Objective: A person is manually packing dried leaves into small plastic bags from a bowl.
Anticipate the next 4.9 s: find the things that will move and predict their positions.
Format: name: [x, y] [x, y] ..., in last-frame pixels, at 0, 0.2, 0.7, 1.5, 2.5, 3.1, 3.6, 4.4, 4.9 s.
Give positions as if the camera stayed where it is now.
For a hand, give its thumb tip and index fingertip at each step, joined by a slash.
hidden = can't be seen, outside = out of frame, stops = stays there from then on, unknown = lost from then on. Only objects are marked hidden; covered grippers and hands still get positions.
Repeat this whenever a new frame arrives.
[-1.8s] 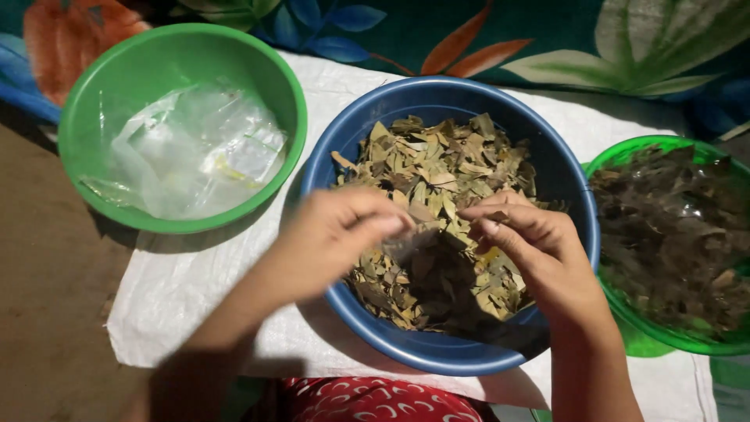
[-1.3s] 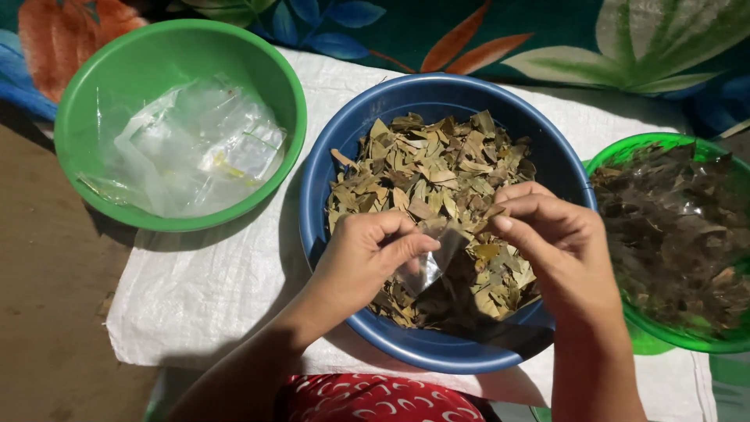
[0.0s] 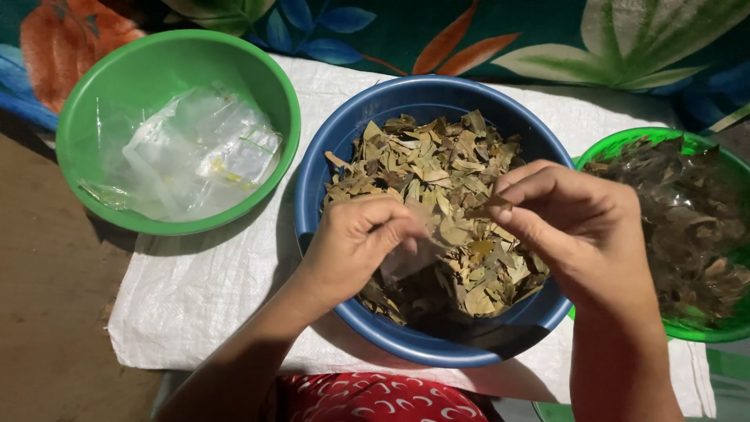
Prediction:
small clear plastic bag: [412, 246] [413, 242] [421, 258] [434, 237] [398, 200] [415, 204] [422, 205] [424, 226] [426, 223]
small bunch of dried leaves: [486, 207] [488, 193] [453, 232] [430, 237] [381, 202] [397, 197] hidden hidden hidden
dried brown leaf piece: hidden hidden hidden hidden hidden [488, 197] [449, 249] [497, 222] [475, 222]
left hand: [418, 227]/[425, 234] [417, 214]/[428, 226] [437, 234]/[434, 234] [439, 255]/[452, 211] [395, 220]/[392, 202] [410, 207]/[419, 213] [413, 217]/[430, 207] [416, 229]/[432, 233] [423, 229]/[438, 226]
right hand: [499, 218]/[500, 206] [507, 198]/[510, 185] [468, 234]/[473, 231] [439, 241]/[470, 248] [432, 167]/[439, 176] [488, 202]/[490, 184] [448, 265]/[446, 224] [506, 233]/[531, 186] [487, 232]/[498, 224]

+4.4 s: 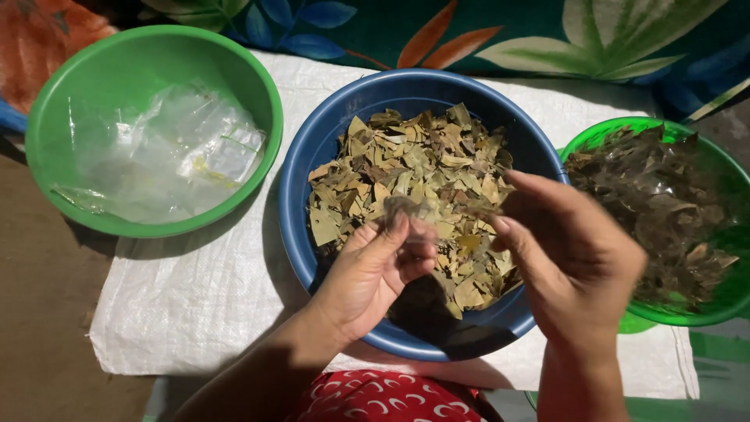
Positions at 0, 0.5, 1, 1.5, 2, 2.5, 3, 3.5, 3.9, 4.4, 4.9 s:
small clear plastic bag: [410, 219] [412, 216] [421, 222] [426, 224] [422, 216] [393, 182] [403, 185] [406, 182] [413, 186] [416, 190] [413, 194]
dried brown leaf piece: [483, 212] [461, 213] [454, 221] [438, 220] hidden hidden hidden hidden hidden hidden hidden
long olive dried leaf: hidden hidden hidden hidden hidden hidden hidden [498, 159] [490, 142] [466, 156] [463, 194]
left hand: [402, 222]/[419, 225] [409, 222]/[424, 219] [423, 236]/[435, 223] [422, 229]/[446, 226] [414, 230]/[434, 216] [387, 200]/[403, 191] [393, 190]/[394, 195] [397, 199]/[406, 185] [396, 199]/[410, 193] [402, 204]/[407, 206] [398, 204]/[405, 200]
right hand: [492, 223]/[515, 175] [473, 223]/[483, 214] [459, 236]/[480, 226] [471, 234]/[463, 216] [455, 222]/[464, 216] [506, 171]/[499, 176] [468, 203]/[467, 190] [507, 172]/[497, 147] [506, 145]/[518, 109] [488, 159]/[497, 139] [491, 214]/[497, 201]

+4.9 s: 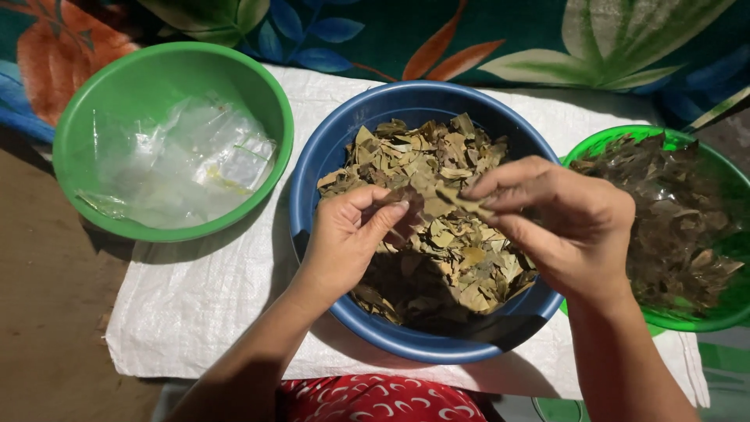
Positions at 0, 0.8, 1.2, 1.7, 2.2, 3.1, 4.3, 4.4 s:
small clear plastic bag: [416, 203] [422, 211] [434, 191] [372, 179] [406, 201] [431, 219] [435, 221] [434, 224]
long olive dried leaf: [463, 202] [436, 202] [438, 187] hidden hidden hidden hidden hidden
dark brown dried leaf: hidden hidden hidden hidden [453, 181] [466, 173] [449, 210] [443, 217]
left hand: [401, 212]/[408, 209] [409, 217]/[418, 199] [433, 193]/[432, 178] [362, 185]/[368, 185] [396, 207]/[400, 195] [422, 219]/[428, 220] [425, 227]/[434, 213] [425, 226]/[434, 213]
right hand: [490, 221]/[495, 209] [460, 207]/[454, 201] [470, 189]/[486, 160] [432, 199]/[439, 188] [470, 178]/[470, 174] [483, 177]/[490, 164] [449, 230]/[447, 226] [460, 231]/[455, 225]

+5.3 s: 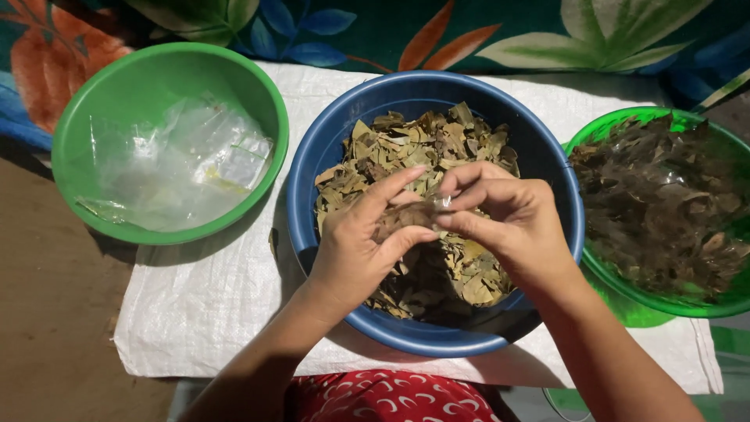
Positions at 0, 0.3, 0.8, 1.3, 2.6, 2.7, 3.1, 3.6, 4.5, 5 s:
small clear plastic bag: [416, 215] [425, 224] [437, 254] [745, 191] hidden hidden hidden hidden hidden hidden
small clear plastic bag: hidden hidden hidden hidden hidden hidden hidden hidden [177, 122] [169, 84]
left hand: [430, 233]/[417, 166] [451, 255]/[411, 156] [424, 259]/[436, 251] [405, 289]/[406, 252] [404, 289]/[399, 272] [400, 285]/[398, 268] [248, 177]/[249, 156] [183, 137]/[190, 139] [164, 122]/[168, 103] [125, 90]/[126, 77]
right hand: [446, 224]/[446, 218] [442, 235]/[440, 227] [474, 273]/[463, 249] [739, 217]/outside [475, 271]/[444, 213] [448, 272]/[422, 233] [462, 271]/[449, 254] [465, 263]/[452, 243] [480, 258]/[471, 214] [492, 252]/[487, 220]

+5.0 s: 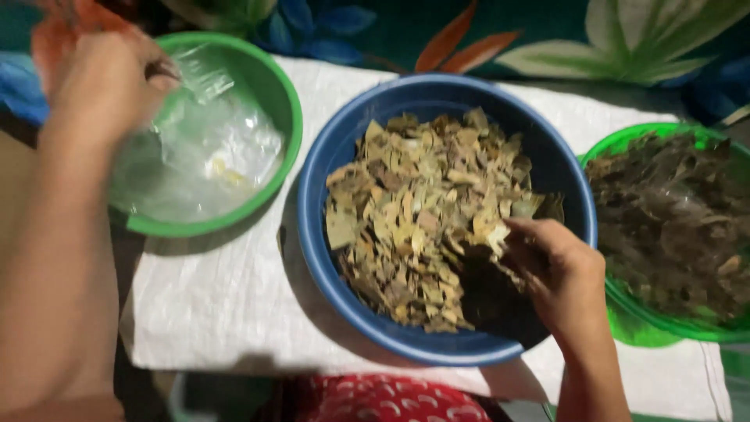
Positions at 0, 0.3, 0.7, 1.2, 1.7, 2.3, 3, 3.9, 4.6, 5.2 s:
small clear plastic bag: [199, 75] [218, 137] [342, 186] [471, 275] [446, 246] [464, 244] [438, 215] [442, 255] [440, 236] [449, 237]
broad reddish-brown dried leaves: [495, 237] [495, 236] [491, 224] [488, 224] [495, 227] [498, 232] [521, 210] [482, 243] [489, 228] [490, 231]
left hand: [157, 80]/[159, 67] [199, 115]/[197, 112] [326, 177]/[326, 174] [461, 260]/[464, 264] [444, 241]/[439, 241] [447, 245]/[445, 233] [421, 193]/[425, 171] [447, 225]/[444, 230] [418, 234]/[419, 222] [425, 230]/[429, 235]
right hand: [512, 258]/[509, 225] [500, 263]/[500, 221] [489, 248]/[498, 202] [469, 235]/[494, 183] [508, 233]/[522, 229] [518, 248]/[518, 223] [539, 226]/[550, 205] [510, 250]/[492, 225] [515, 233]/[502, 202] [523, 237]/[504, 216]

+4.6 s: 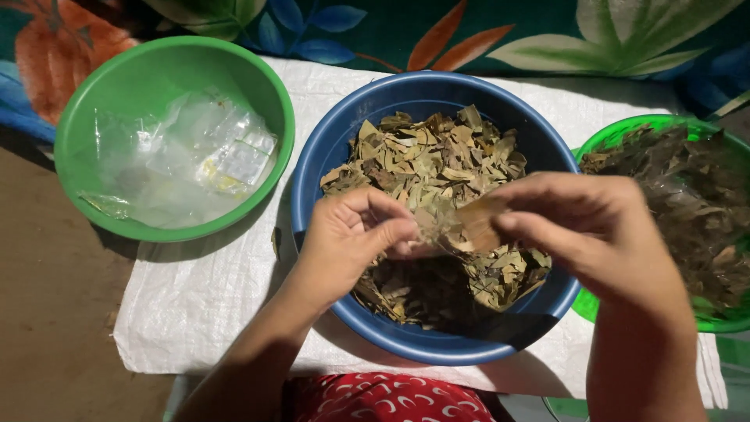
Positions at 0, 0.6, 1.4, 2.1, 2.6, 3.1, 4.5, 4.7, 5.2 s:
small clear plastic bag: [431, 232] [441, 233] [422, 249] [435, 278] [382, 196] [385, 208] [406, 209] [412, 210] [420, 226]
broad reddish-brown dried leaves: [480, 223] [482, 225] [427, 248] [433, 278] [375, 200] [381, 215] [394, 216] [398, 218] [412, 229]
ragged brown dried leaf: hidden hidden hidden hidden hidden hidden [462, 173] [475, 155] [442, 185]
left hand: [410, 230]/[410, 218] [416, 226]/[421, 231] [430, 257]/[436, 248] [439, 286]/[439, 240] [374, 212]/[371, 203] [381, 211]/[377, 203] [387, 211]/[396, 208] [390, 220]/[398, 213] [401, 228]/[408, 233]
right hand: [507, 228]/[493, 196] [515, 231]/[496, 210] [447, 251]/[461, 253] [458, 292]/[454, 291] [467, 158]/[459, 150] [470, 230]/[442, 221] [480, 175]/[471, 170] [488, 177]/[492, 165] [462, 202]/[468, 192]

